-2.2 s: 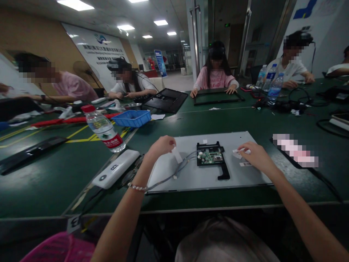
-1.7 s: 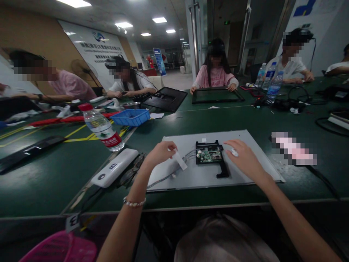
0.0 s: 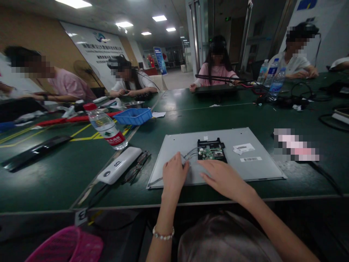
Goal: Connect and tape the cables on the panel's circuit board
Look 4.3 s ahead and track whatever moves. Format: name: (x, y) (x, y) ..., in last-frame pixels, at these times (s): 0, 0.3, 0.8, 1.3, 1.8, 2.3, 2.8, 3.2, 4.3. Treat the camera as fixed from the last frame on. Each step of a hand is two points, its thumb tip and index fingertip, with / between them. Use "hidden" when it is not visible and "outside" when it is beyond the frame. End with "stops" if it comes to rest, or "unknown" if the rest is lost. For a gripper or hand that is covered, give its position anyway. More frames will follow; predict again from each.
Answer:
long white tape strip: hidden (184, 159) (175, 153) stops
left hand: (186, 162)/(182, 155) (187, 156)/(186, 148) (205, 140)/(205, 134) (202, 138)/(205, 137) (201, 133)/(202, 131) (190, 160)/(190, 164) (178, 157)/(176, 162) (184, 154)/(186, 156) (204, 164)/(202, 138)
right hand: (204, 173)/(199, 163) (238, 149)/(233, 145) (237, 147)/(234, 149) (236, 146)/(233, 146) (236, 143)/(234, 143) (235, 143)/(233, 144) (235, 143)/(234, 145) (234, 142)/(232, 142) (209, 137)/(209, 136)

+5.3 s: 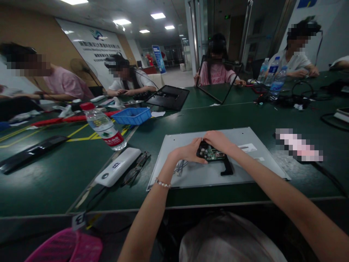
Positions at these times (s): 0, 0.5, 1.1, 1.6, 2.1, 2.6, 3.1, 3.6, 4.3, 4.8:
small white tape piece: (238, 151) (238, 151) (238, 151) (238, 151) (234, 149) (230, 153) stops
left hand: (207, 165)/(205, 139) (207, 165)/(205, 138) (207, 164)/(203, 138) (217, 158)/(218, 138) (220, 154)/(227, 145) (223, 160)/(231, 154) (223, 157)/(232, 151) (222, 158)/(229, 157) (188, 139)/(191, 135) (174, 146)/(178, 146)
right hand: (206, 140)/(207, 142) (207, 140)/(204, 142) (208, 139)/(204, 139) (239, 149)/(232, 144) (237, 146)/(235, 147) (229, 151)/(228, 151) (232, 149)/(230, 149) (231, 154)/(229, 154) (232, 149)/(230, 151) (231, 148)/(227, 149)

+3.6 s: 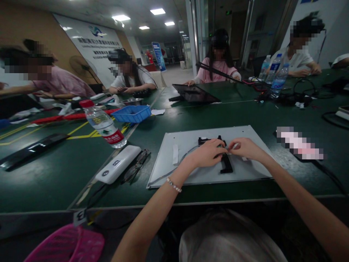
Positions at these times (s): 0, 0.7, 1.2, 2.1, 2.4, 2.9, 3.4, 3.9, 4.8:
long white tape strip: (176, 154) (176, 154) (176, 154) (185, 157) (186, 157) (190, 160) (190, 161) (182, 154) hidden
small white tape piece: (230, 152) (229, 151) (229, 150) (228, 152) (228, 152) (228, 152) (227, 152) (236, 147) (238, 147)
left hand: (222, 156)/(228, 155) (187, 137)/(191, 133) (174, 144)/(178, 144) (181, 154)/(184, 150) (187, 163)/(189, 159) (188, 161)/(188, 157) (184, 153)/(185, 146) (176, 145)/(182, 146) (203, 133)/(204, 135)
right hand: (231, 152)/(229, 152) (232, 147)/(230, 149) (230, 146)/(227, 147) (194, 173)/(187, 169) (193, 182)/(188, 172) (206, 177)/(199, 168) (231, 153)/(227, 150) (240, 146)/(238, 147) (236, 141)/(234, 142)

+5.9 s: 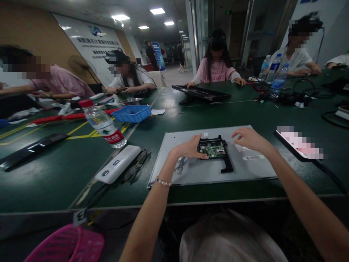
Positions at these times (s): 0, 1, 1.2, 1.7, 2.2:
small white tape piece: (206, 135) (219, 135) (221, 134) hidden hidden
right hand: (234, 141)/(232, 139) (222, 132)/(221, 134) (224, 135)/(222, 136) (217, 131)/(215, 132) (207, 139)/(206, 140)

